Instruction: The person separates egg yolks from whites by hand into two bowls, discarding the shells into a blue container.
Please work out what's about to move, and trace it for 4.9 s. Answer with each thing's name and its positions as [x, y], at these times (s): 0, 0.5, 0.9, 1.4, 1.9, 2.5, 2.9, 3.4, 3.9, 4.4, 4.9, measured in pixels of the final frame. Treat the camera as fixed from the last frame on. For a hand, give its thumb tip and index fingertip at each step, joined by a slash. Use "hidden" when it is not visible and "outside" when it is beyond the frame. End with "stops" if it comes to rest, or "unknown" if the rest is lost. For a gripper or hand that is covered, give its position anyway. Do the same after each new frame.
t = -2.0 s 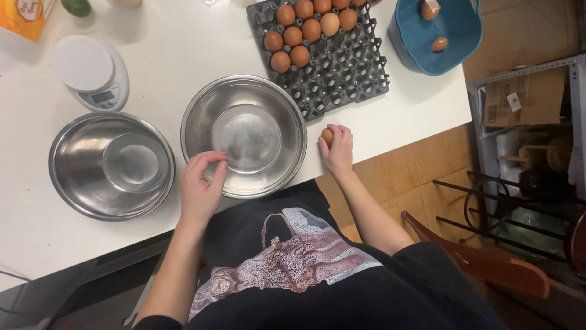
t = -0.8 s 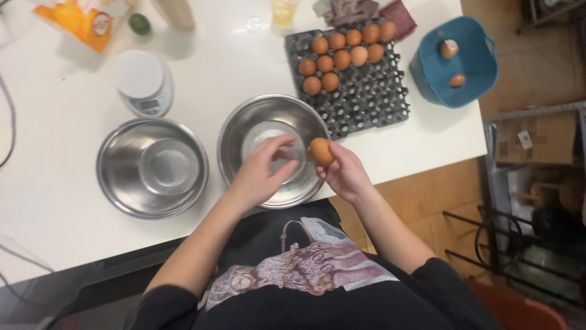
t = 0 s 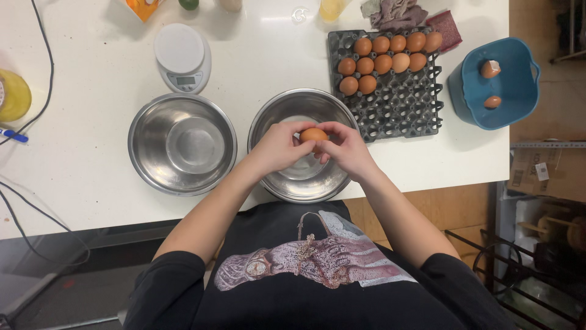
left hand: [313, 144]/[316, 128] [316, 146]/[318, 131] [316, 148]/[318, 134] [318, 144]/[322, 124] [319, 149]/[321, 128] [319, 154]/[322, 132] [317, 151]/[322, 131] [317, 151]/[322, 129] [316, 153]/[320, 131] [314, 156]/[319, 132] [313, 157]/[318, 133]
right hand: [319, 143]/[315, 131] [319, 145]/[315, 133] [320, 145]/[315, 135] [335, 136]/[320, 129] [330, 141]/[319, 132] [326, 145]/[319, 136] [327, 145]/[320, 133] [327, 144]/[319, 133] [326, 146]/[319, 134] [325, 150]/[320, 136] [326, 151]/[319, 136]

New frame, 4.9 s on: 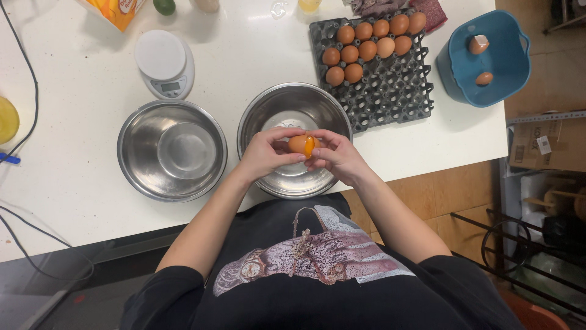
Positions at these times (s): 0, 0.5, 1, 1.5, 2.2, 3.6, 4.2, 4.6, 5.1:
brown egg / its larger shell half: [304, 144] [304, 145] [305, 145] [305, 145] [308, 141] [319, 144] [327, 143] [319, 148] [312, 149]
brown eggshell half: hidden hidden hidden hidden hidden [281, 143] [278, 141] [280, 141] [280, 129]
orange egg yolk: [309, 147] [310, 146] [310, 146] [310, 146] [314, 144] [319, 144] [327, 143] [319, 148] [312, 149]
left hand: [301, 158]/[304, 132] [301, 158]/[304, 132] [302, 159]/[304, 132] [302, 159]/[305, 134] [307, 154]/[309, 129] [286, 159]/[286, 133] [272, 150]/[286, 129] [289, 155]/[285, 127] [288, 143]/[288, 116]
right hand: [315, 150]/[307, 135] [315, 151]/[308, 135] [315, 152]/[307, 134] [314, 151]/[308, 134] [319, 149]/[307, 131] [329, 152]/[317, 128] [334, 151]/[326, 126] [327, 155]/[317, 132] [320, 155]/[308, 133]

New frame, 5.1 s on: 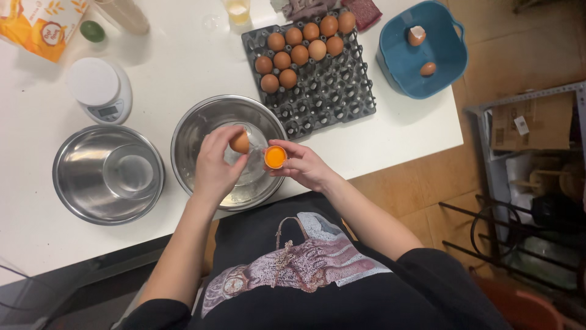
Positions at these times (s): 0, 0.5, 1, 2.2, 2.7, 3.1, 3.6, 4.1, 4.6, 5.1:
brown egg / its larger shell half: [276, 157] [268, 160] [256, 173] [240, 187] [243, 187] [245, 180] [247, 166] [242, 156] [246, 155] [257, 155]
brown eggshell half: [239, 142] [385, 103] [350, 133] stops
orange egg yolk: [276, 157] [264, 162] [251, 176] [237, 186] [237, 186] [242, 179] [247, 164] [245, 154] [245, 157] [240, 158]
blue plastic container: [422, 50] [422, 50] [422, 50] [422, 50] [429, 82] [384, 114] [365, 133] [370, 115] stops
black egg tray with eggs: [309, 73] [309, 73] [309, 73] [273, 61] [267, 49] stops
left hand: [246, 156]/[241, 129] [391, 118]/[385, 88] [378, 134]/[375, 124] [316, 134]/[307, 123] [367, 132]/[388, 111] [342, 146]/[343, 144] [344, 158]/[333, 145] [219, 141]/[245, 139] [226, 137]/[250, 140] [225, 138]/[247, 140]
right hand: [283, 162]/[271, 142] [274, 170]/[258, 152] [259, 182]/[241, 165] [247, 193]/[230, 176] [248, 192]/[230, 176] [249, 185]/[234, 168] [256, 169]/[247, 151] [253, 160]/[243, 143] [250, 165]/[246, 143] [265, 167]/[257, 144]

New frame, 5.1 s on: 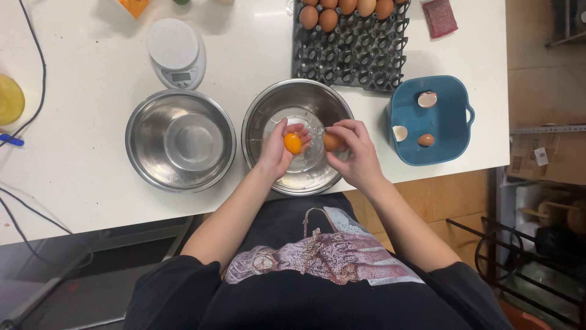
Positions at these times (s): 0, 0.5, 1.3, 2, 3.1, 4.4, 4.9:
brown egg / its larger shell half: [332, 141] [330, 147] [329, 145] [338, 141] [426, 123] stops
orange egg yolk: [292, 143] [291, 142] [290, 142] [289, 141] [302, 146] [308, 152] [291, 138]
left hand: [282, 120]/[301, 127] [282, 120]/[299, 125] [283, 122]/[298, 127] [283, 122]/[297, 127] [294, 125]/[305, 125] [293, 132]/[313, 136] [277, 120]/[297, 122]
right hand: [328, 154]/[328, 130] [333, 161]/[325, 144] [331, 160]/[326, 139] [339, 154]/[339, 130] [317, 123]/[292, 128] [333, 126]/[315, 129] [340, 133]/[325, 133]

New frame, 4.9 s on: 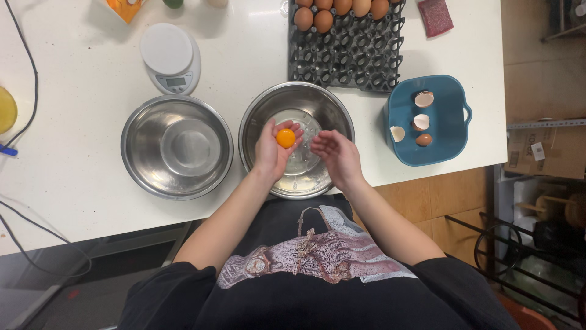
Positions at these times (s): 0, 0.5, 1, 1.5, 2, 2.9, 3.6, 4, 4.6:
orange egg yolk: [286, 138] [286, 139] [286, 140] [250, 137] [204, 149] [203, 160] stops
brown egg: [323, 21] [323, 21] [323, 21] [323, 21] [323, 21] [323, 21] [344, 7] [356, 147] [357, 136]
left hand: [271, 121]/[292, 122] [268, 122]/[289, 123] [267, 125]/[289, 125] [224, 123]/[245, 121] [183, 133]/[191, 139] [284, 140]/[292, 139] [286, 131]/[294, 132] [291, 134]/[297, 133] [295, 153]/[296, 149]
right hand: [334, 133]/[319, 133] [329, 147]/[320, 132] [321, 149]/[319, 125] [312, 144]/[315, 134] [302, 150]/[302, 140] [338, 54]/[343, 46] [335, 20]/outside [349, 150]/[361, 141] [350, 142]/[359, 127]

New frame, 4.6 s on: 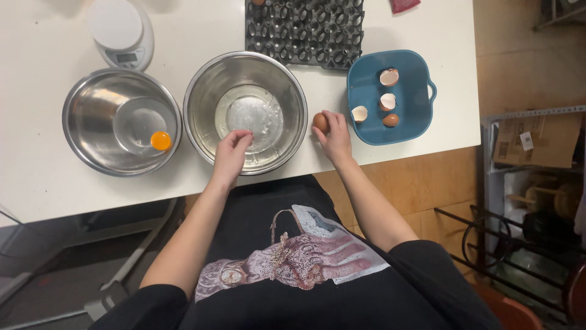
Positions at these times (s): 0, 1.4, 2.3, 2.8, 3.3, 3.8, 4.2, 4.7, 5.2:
brown egg: [321, 122] [253, 123] [256, 127] stops
left hand: [250, 138]/[252, 134] [252, 130]/[249, 113] [260, 136]/[255, 118] [261, 139]/[257, 119] [261, 137]/[257, 119] [261, 136]/[253, 118] [262, 141]/[254, 127] stops
right hand: [314, 129]/[324, 112] [262, 122]/[257, 114] [267, 126]/[258, 118] [268, 129]/[257, 119] [266, 129]/[255, 120] [264, 125]/[256, 119] [260, 127]/[255, 123] [259, 129]/[250, 126] [262, 131]/[249, 128]

